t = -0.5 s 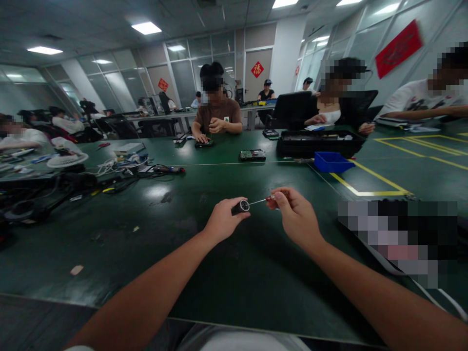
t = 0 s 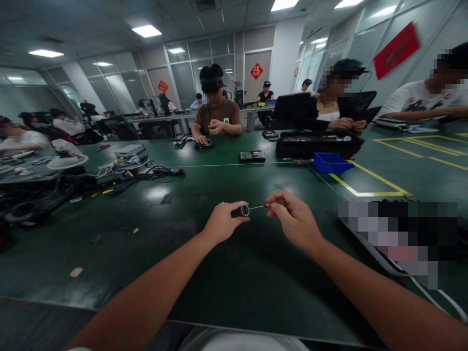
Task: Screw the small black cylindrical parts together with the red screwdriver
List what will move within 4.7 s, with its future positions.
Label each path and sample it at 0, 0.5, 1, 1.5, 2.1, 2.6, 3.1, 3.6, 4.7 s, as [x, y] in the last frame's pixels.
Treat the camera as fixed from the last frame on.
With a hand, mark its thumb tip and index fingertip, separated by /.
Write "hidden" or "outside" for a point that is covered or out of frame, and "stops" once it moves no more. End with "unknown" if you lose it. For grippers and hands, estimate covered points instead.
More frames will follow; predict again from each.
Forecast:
red screwdriver: [269, 205] [268, 205] [271, 200] [269, 202] [269, 202] [270, 202] [273, 200] [275, 194] [274, 195]
black cylindrical body with silver rim: [239, 212] [238, 211] [238, 207] [238, 208] [239, 210] [239, 211] [235, 207] [239, 212] [227, 196]
small round black end cap: [246, 211] [244, 209] [243, 206] [243, 207] [244, 208] [247, 211] [253, 215] [260, 219] hidden
left hand: [248, 218]/[250, 206] [247, 218]/[249, 205] [247, 214]/[249, 200] [247, 214]/[249, 202] [247, 216]/[248, 206] [247, 218]/[248, 207] [244, 213]/[243, 203] [252, 215]/[246, 211] [237, 197]/[236, 195]
right hand: [270, 200]/[266, 204] [271, 197]/[264, 200] [277, 189]/[273, 195] [272, 194]/[270, 196] [272, 197]/[269, 198] [274, 197]/[271, 198] [277, 194]/[274, 195] [281, 192]/[278, 190] [280, 193]/[276, 191]

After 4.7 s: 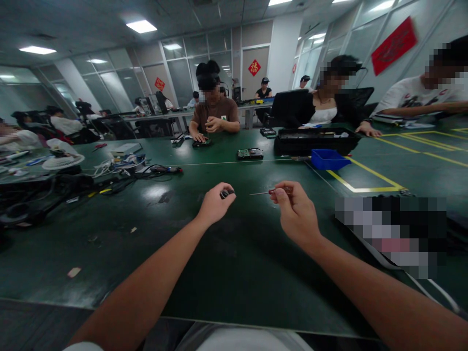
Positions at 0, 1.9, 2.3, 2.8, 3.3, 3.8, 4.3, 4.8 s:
red screwdriver: [271, 192] [269, 192] [269, 193] [269, 193] [267, 195] [263, 202] [265, 204] [263, 199]
black cylindrical body with silver rim: [224, 194] hidden hidden hidden [95, 211] [219, 198] [234, 207] [235, 206]
right hand: [277, 190]/[274, 188] [274, 189]/[270, 189] [274, 190]/[269, 189] [273, 190]/[269, 189] [271, 191]/[267, 191] [263, 196]/[262, 200] [267, 195]/[264, 199] [266, 196]/[263, 194]

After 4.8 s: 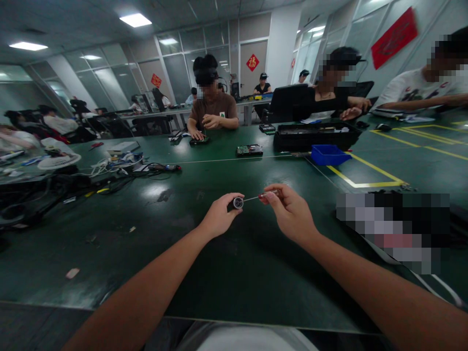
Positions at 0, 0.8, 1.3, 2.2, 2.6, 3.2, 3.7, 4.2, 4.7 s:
right hand: [266, 193]/[263, 191] [268, 192]/[265, 190] [276, 183]/[271, 189] [269, 191]/[265, 192] [269, 187]/[266, 191] [267, 191]/[263, 199] [269, 191]/[264, 188] [276, 181]/[272, 188] [267, 191]/[263, 194]

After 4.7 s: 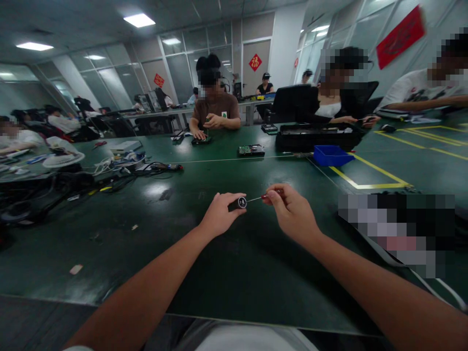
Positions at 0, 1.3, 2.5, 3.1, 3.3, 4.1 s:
black cylindrical body with silver rim: [236, 204] [234, 201] [240, 213] [235, 209] [222, 197] [154, 190]
small round black end cap: [242, 202] [245, 212] hidden hidden hidden hidden
left hand: [244, 210]/[247, 196] [241, 207]/[242, 194] [245, 217]/[246, 212] [242, 211]/[245, 207] [232, 196]/[236, 194] [153, 177]/[156, 176]

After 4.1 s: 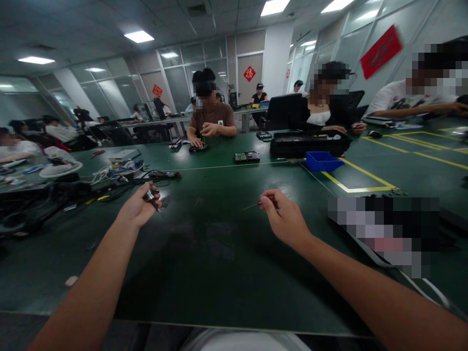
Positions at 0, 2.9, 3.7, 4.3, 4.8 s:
black cylindrical body with silver rim: [151, 198] hidden hidden hidden [191, 199]

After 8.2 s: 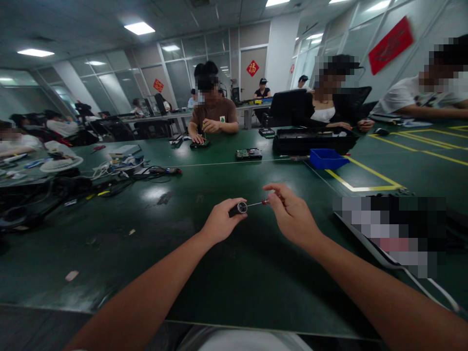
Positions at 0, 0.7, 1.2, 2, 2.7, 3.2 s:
right hand: [269, 194]/[263, 191] [276, 184]/[272, 189] [263, 194]/[267, 201] [264, 199]/[258, 192] [274, 184]/[271, 193] [271, 188]/[267, 193]

